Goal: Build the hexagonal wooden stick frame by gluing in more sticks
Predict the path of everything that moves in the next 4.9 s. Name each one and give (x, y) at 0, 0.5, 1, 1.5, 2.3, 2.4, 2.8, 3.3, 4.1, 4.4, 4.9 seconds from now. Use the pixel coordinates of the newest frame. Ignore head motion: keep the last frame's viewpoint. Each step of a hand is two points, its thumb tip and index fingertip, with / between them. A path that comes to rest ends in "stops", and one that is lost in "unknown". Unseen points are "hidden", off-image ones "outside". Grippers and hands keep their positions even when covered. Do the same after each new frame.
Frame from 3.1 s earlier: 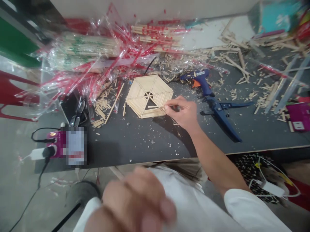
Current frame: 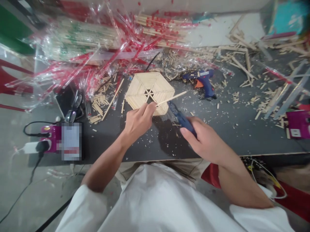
blue cutting pliers: (181, 119) (172, 114) (166, 112) (164, 112) (163, 112) (163, 112) (163, 112) (163, 112) (162, 113) (154, 118) (132, 134)
long wooden stick: (170, 99) (171, 98) (173, 102) (172, 101) (173, 99) (173, 99) (173, 99) (173, 100) (170, 100) (155, 92) (130, 78)
short wooden stick piece: hidden hidden hidden hidden hidden hidden hidden hidden hidden (147, 115) (124, 133)
left hand: (150, 108)/(155, 107) (150, 107)/(154, 108) (152, 110)/(155, 110) (150, 111)/(156, 109) (150, 110)/(156, 108) (149, 110)/(156, 109) (148, 111)/(156, 109) (150, 111)/(156, 108) (148, 112)/(153, 111) (140, 124)/(144, 125) (121, 140)/(125, 141)
right hand: (182, 127)/(181, 127) (172, 124)/(172, 126) (166, 122)/(165, 122) (164, 121)/(162, 120) (164, 120)/(162, 120) (164, 120)/(162, 121) (164, 121)/(161, 120) (165, 120)/(160, 119) (161, 118)/(168, 130) (155, 123)/(164, 133) (133, 139)/(149, 138)

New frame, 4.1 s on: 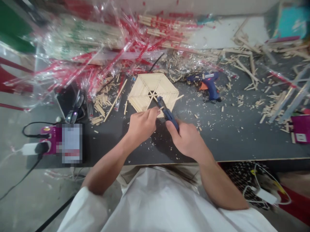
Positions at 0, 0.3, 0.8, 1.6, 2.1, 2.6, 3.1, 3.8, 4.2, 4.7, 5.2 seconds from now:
blue cutting pliers: (168, 114) (159, 120) (136, 136) (225, 120) stops
long wooden stick: (173, 101) (159, 93) (133, 78) stops
short wooden stick piece: hidden (151, 117) (126, 134) (155, 104) (157, 108) (159, 108) stops
left hand: (152, 113)/(157, 112) (143, 125)/(147, 126) (123, 141)/(127, 143) (150, 104)/(150, 108) (153, 108)/(152, 110) stops
right hand: (166, 120)/(172, 132) (159, 125)/(168, 135) (136, 141)/(152, 140) (217, 125)/(236, 115) (219, 125)/(239, 113) (175, 108)/(173, 107) (165, 106)/(162, 108) (163, 106)/(161, 107) (161, 107)/(159, 108) (165, 105)/(161, 106) (165, 106)/(160, 106)

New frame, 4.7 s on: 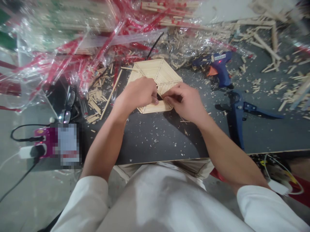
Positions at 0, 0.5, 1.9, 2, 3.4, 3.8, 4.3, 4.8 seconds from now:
blue cutting pliers: (240, 112) (240, 112) (238, 115) (239, 113) (173, 117) stops
left hand: (154, 101)/(153, 103) (154, 100)/(153, 103) (159, 96)/(161, 101) (162, 99)/(163, 104) (157, 106)/(158, 112) stops
right hand: (166, 98)/(161, 100) (166, 99)/(161, 99) (221, 122)/(250, 101) (231, 123)/(249, 105) (169, 130)/(167, 120) (170, 131)/(167, 123) (171, 131)/(167, 121) (170, 131)/(167, 121)

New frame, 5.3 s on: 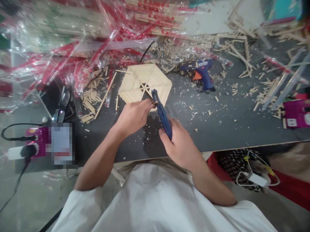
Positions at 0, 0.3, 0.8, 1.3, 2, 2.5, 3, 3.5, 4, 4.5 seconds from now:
blue cutting pliers: (163, 115) (162, 114) (163, 114) (162, 114) (164, 105) (226, 108) (238, 110) (239, 113) stops
short wooden stick piece: (155, 103) (154, 103) (156, 103) (155, 103) (156, 102) (158, 102) (150, 81) (160, 92) (160, 90) (155, 86)
left hand: (148, 105)/(150, 110) (147, 106)/(150, 109) (149, 106)/(150, 110) (148, 106)/(150, 109) (147, 105)/(150, 110) (149, 102)/(159, 99) (147, 82)/(149, 88) (155, 89)/(157, 97) (153, 89)/(154, 97) (151, 88)/(152, 96)
right hand: (161, 129)/(159, 120) (160, 129)/(159, 119) (160, 129)/(159, 121) (159, 127)/(158, 122) (168, 116)/(169, 129) (220, 117)/(220, 123) (225, 114)/(237, 100) (159, 93)/(160, 92) (161, 89)/(160, 94) (158, 92)/(162, 98)

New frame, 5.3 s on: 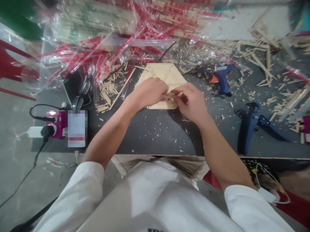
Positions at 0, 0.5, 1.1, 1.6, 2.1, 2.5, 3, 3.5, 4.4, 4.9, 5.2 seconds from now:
blue hot glue gun: (220, 75) (220, 75) (220, 75) (220, 75) (220, 75) (220, 75) (218, 75) (234, 66) (222, 71) (211, 72) (211, 72)
short wooden stick piece: (169, 95) (166, 98) (164, 98) (165, 98) (166, 98) (163, 99) (170, 71) (157, 61) (159, 61) (164, 66) (166, 68)
right hand: (173, 95)/(171, 95) (170, 98)/(166, 99) (170, 99)/(166, 101) (172, 97)/(168, 98) (172, 97)/(168, 99) (192, 85)/(188, 85) (207, 83)/(218, 78) (217, 73)/(229, 70) (200, 79)/(206, 78) (192, 81)/(198, 78) (193, 81)/(197, 78)

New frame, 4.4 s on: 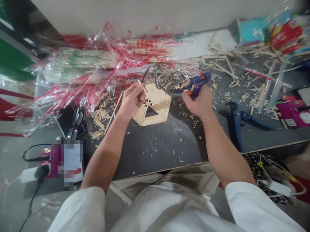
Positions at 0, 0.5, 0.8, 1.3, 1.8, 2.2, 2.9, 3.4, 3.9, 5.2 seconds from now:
blue hot glue gun: (196, 84) (188, 86) (188, 86) (188, 86) (189, 84) (192, 83) (187, 85) stops
short wooden stick piece: (142, 86) (148, 89) (149, 90) (150, 90) (150, 89) (144, 86) (153, 94) (154, 95) stops
left hand: (145, 84)/(144, 89) (151, 88)/(148, 92) (151, 88)/(150, 88) (153, 90)/(149, 90) (153, 90)/(147, 91) (151, 87)/(142, 91) (153, 98)/(152, 95) (154, 99)/(153, 97) (155, 100)/(153, 97) (155, 97)/(153, 95)
right hand: (181, 93)/(186, 91) (175, 95)/(180, 92) (175, 95)/(179, 91) (176, 96)/(179, 92) (176, 95)/(180, 91) (175, 93)/(184, 92) (176, 95)/(180, 93) (176, 95)/(178, 92) (176, 95)/(178, 92) (177, 96)/(183, 93)

